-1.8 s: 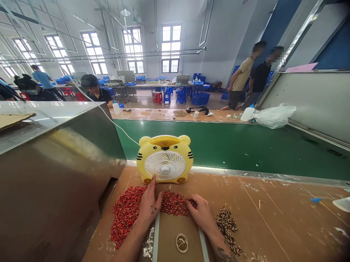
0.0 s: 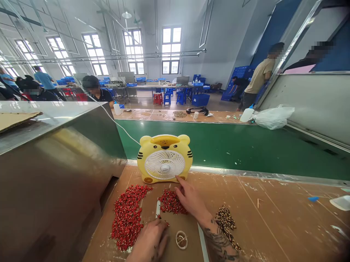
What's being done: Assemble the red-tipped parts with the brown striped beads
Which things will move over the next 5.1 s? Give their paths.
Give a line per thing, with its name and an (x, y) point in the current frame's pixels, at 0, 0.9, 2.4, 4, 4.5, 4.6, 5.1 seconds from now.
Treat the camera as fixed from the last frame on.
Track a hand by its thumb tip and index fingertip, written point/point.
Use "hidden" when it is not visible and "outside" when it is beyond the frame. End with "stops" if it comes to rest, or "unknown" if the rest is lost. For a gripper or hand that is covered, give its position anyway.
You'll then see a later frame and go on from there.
left hand: (165, 236)/(168, 233) (162, 240)/(167, 235) (161, 242)/(167, 236) (151, 182)/(150, 170) (160, 221)/(158, 224) (165, 226)/(162, 229) (170, 208)/(168, 214)
right hand: (177, 187)/(175, 176) (173, 171)/(178, 157) (159, 182)/(161, 161) (185, 183)/(186, 168) (193, 197)/(190, 196) (192, 203)/(189, 204) (190, 210)/(185, 212)

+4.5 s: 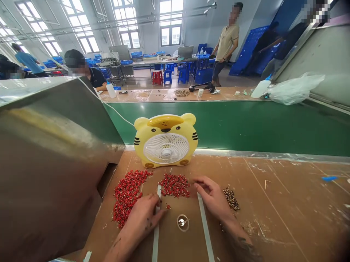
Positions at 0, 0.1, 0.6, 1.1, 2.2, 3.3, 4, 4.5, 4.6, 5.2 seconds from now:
wooden toothpick: (183, 222) (183, 222) (183, 222) (183, 222) (181, 219) (182, 222) (189, 202) stops
red-tipped part: hidden hidden hidden hidden hidden (173, 193) (180, 200) stops
left hand: (161, 206)/(158, 208) (166, 210)/(163, 213) (171, 193)/(168, 198) (149, 177)/(152, 176) (156, 185)/(160, 188) (173, 194)/(172, 191) (180, 201)/(181, 198) stops
right hand: (195, 183)/(191, 180) (195, 188)/(191, 189) (192, 196)/(187, 197) (188, 220)/(187, 215) (183, 222)/(183, 219) (184, 220)/(191, 230) (197, 203)/(196, 208) (194, 202)/(194, 207) (194, 203)/(193, 208) (194, 202)/(199, 212)

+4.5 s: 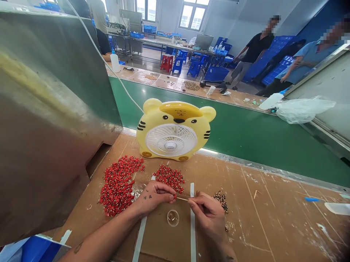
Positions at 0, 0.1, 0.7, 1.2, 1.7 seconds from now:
wooden toothpick: (183, 199) (182, 199) (182, 199) (174, 216) (172, 218)
right hand: (190, 201)/(187, 205) (189, 201)/(187, 206) (189, 200)/(192, 211) (178, 213)/(183, 221) (175, 217)/(176, 225)

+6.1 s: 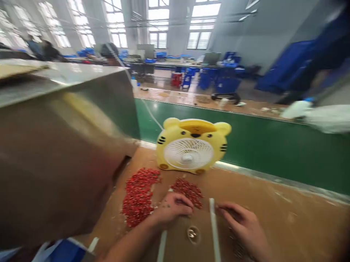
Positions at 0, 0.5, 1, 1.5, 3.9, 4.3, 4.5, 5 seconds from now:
left hand: (197, 213)/(194, 208) (198, 211)/(195, 208) (198, 211)/(197, 210) (196, 211)/(199, 213) (196, 209)/(194, 205) (183, 190)/(187, 190) (169, 181)/(173, 180) (165, 182)/(168, 184)
right hand: (226, 208)/(227, 209) (204, 213)/(202, 212) (201, 211)/(200, 213) (201, 212)/(197, 213) unknown

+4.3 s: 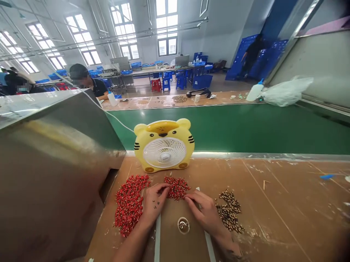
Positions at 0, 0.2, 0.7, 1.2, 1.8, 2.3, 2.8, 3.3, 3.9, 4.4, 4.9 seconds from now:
wooden toothpick: (184, 225) (184, 225) (185, 224) (186, 224) (183, 225) (183, 225) (182, 224) (183, 226) (183, 222) (186, 208) (185, 207)
red-tipped part: hidden hidden hidden hidden (171, 201) (173, 200) (172, 199) (171, 199) (174, 201) (179, 208) (179, 208)
left hand: (167, 188)/(171, 186) (153, 182)/(157, 181) (150, 184)/(154, 186) (154, 188)/(159, 188) (173, 202)/(172, 202) (172, 200)/(173, 197) (172, 198)/(172, 197) (173, 200)/(172, 197) (174, 202)/(174, 198) (179, 208)/(179, 207) (179, 209)/(180, 207)
right hand: (187, 197)/(184, 200) (188, 209)/(186, 212) (188, 222)/(188, 226) (187, 219)/(189, 225) (182, 220)/(188, 226) (182, 221)/(186, 226) (182, 220)/(186, 226) (184, 220)/(190, 227) (184, 219)/(191, 229) (193, 205)/(195, 213) (190, 204)/(194, 213)

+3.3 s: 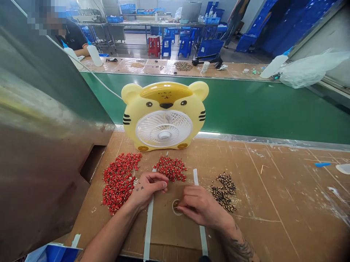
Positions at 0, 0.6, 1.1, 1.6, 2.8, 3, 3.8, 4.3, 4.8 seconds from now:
wooden toothpick: (177, 207) (177, 204) (184, 192) (182, 191) (178, 207) stops
red-tipped part: (167, 183) (170, 186) (175, 191) (175, 192) (171, 187) stops
brown striped bead: hidden hidden hidden hidden hidden (212, 182) (172, 184) stops
left hand: (170, 184)/(168, 180) (171, 187)/(170, 182) (175, 192)/(175, 190) (175, 193)/(176, 190) (172, 188)/(172, 184) (172, 188)/(171, 184) (171, 186)/(173, 185) (170, 185)/(172, 186) (172, 187)/(171, 188)
right hand: (179, 203)/(184, 209) (179, 203)/(185, 210) (193, 191)/(194, 198) (189, 190)/(191, 198) (214, 179)/(213, 186) (214, 180)/(213, 184) (173, 187)/(173, 187) stops

